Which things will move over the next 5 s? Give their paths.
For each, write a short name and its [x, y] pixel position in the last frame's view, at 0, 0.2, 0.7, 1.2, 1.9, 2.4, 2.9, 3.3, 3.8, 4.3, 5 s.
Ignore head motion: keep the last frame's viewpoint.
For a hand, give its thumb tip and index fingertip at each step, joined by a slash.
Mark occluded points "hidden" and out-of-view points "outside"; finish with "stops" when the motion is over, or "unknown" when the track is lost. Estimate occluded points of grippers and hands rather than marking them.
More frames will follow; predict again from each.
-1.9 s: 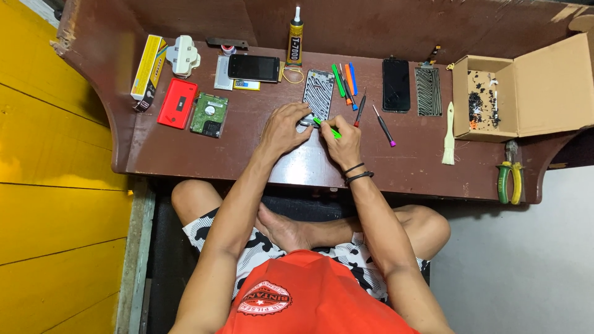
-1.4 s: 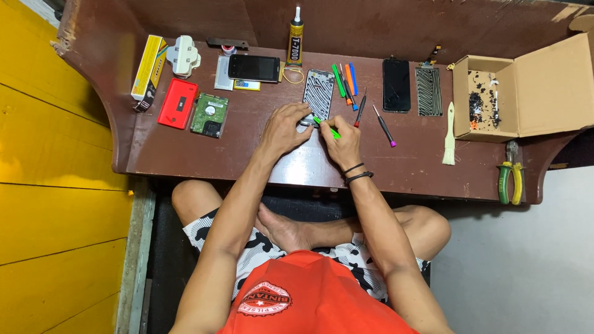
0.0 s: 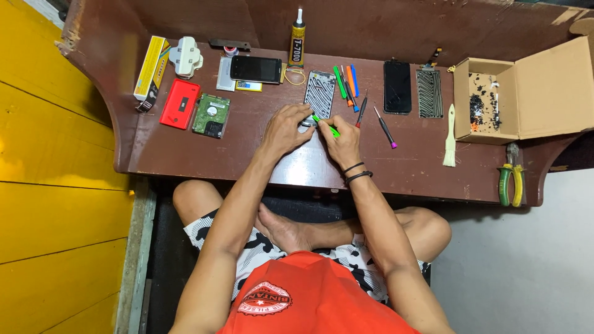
left hand: [313, 128]/[311, 113] [311, 128]/[311, 112] [312, 128]/[311, 113] [312, 128]/[311, 112] [312, 129]/[311, 113] [312, 128]/[310, 112] [312, 128]/[311, 112] [311, 127]/[311, 111] [312, 117]/[313, 105] [312, 111]/[309, 111] [311, 108]/[306, 108]
right hand: [321, 124]/[322, 125] [324, 123]/[324, 126] [321, 122]/[321, 125] [320, 122]/[320, 123] [319, 121]/[320, 124] [323, 120]/[323, 125] [321, 121]/[322, 126] [320, 120]/[321, 123] [334, 115]/[332, 121] [330, 115]/[330, 121] [329, 116]/[330, 119]

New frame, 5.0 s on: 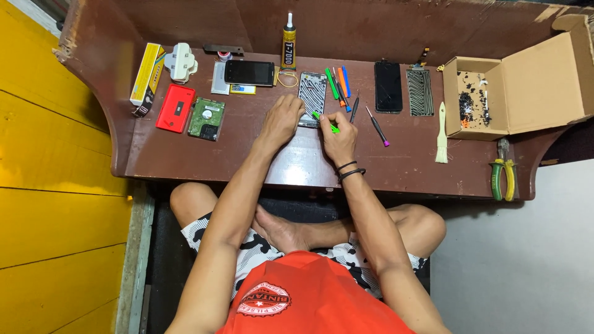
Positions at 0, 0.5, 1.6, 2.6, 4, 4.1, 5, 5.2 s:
green plastic pry tool: [326, 122] [331, 120] [321, 129] [321, 129] [321, 129] [321, 129] [317, 134] [318, 134]
right hand: [322, 117]/[324, 120] [326, 117]/[328, 114] [317, 127]/[320, 128] [317, 126]/[320, 128] [316, 127]/[319, 129] [317, 127]/[320, 129] [314, 133]/[316, 131] [314, 134]/[317, 132]

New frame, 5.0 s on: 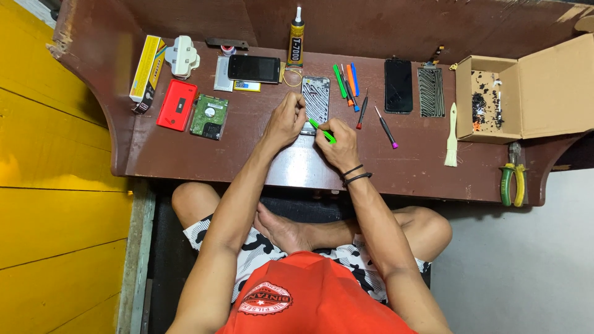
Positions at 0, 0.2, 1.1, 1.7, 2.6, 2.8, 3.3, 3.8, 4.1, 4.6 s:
green plastic pry tool: [322, 132] [323, 132] [322, 134] [322, 134] [332, 122] [333, 121] [333, 122] [336, 121] [337, 127] [337, 127]
left hand: [303, 109]/[303, 105] [303, 110]/[303, 105] [301, 109]/[302, 102] [300, 107]/[300, 100] [306, 110]/[309, 104] [300, 106]/[307, 99] [305, 121]/[304, 119] [306, 113]/[304, 113] stops
right hand: [319, 131]/[321, 129] [319, 131]/[322, 130] [318, 132]/[321, 132] [319, 132]/[321, 133] [327, 121]/[331, 118] [327, 120]/[330, 117] [328, 120]/[331, 117] [332, 121]/[335, 117] [332, 125]/[335, 124] [333, 126]/[336, 125]

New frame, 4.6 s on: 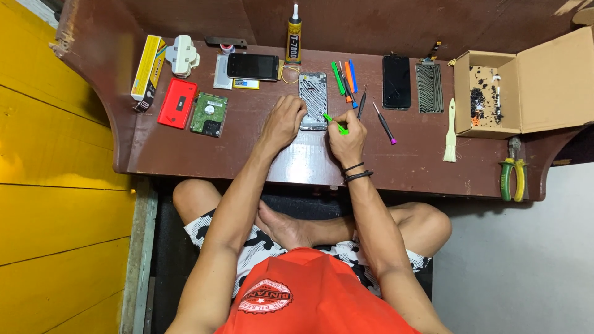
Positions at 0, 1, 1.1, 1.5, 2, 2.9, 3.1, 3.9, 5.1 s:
green plastic pry tool: [336, 124] [323, 129] [323, 128] [323, 128] [323, 127] [322, 128] [321, 127] [323, 127] [336, 120]
left hand: [306, 111]/[303, 111] [302, 108]/[301, 109] [303, 108]/[302, 109] [301, 106]/[301, 108] [299, 105]/[299, 106] [296, 103]/[298, 105] [296, 103]/[298, 104] [296, 103]/[297, 105] [305, 115]/[305, 108]
right hand: [332, 123]/[335, 122] [320, 128]/[322, 127] [319, 127]/[320, 126] [319, 126]/[320, 126] [320, 125]/[320, 124] [318, 126]/[319, 125] [317, 125]/[317, 124] [318, 125]/[318, 123] [331, 120]/[332, 114]

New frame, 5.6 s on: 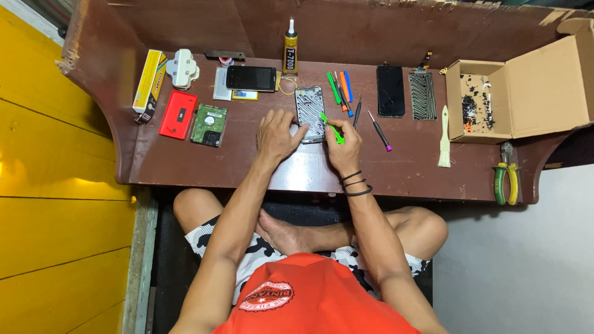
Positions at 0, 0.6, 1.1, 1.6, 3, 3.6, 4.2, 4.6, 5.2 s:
green plastic pry tool: [332, 129] [330, 131] [321, 137] [323, 135] [318, 139] stops
left hand: [305, 126]/[294, 121] [307, 126]/[301, 126] [303, 124]/[303, 121] [302, 127]/[306, 121] [303, 120]/[301, 121] [298, 117]/[297, 117] stops
right hand: [327, 128]/[328, 123] [325, 130]/[325, 125] [316, 137]/[315, 132] [319, 135]/[318, 130] [314, 138]/[315, 136] stops

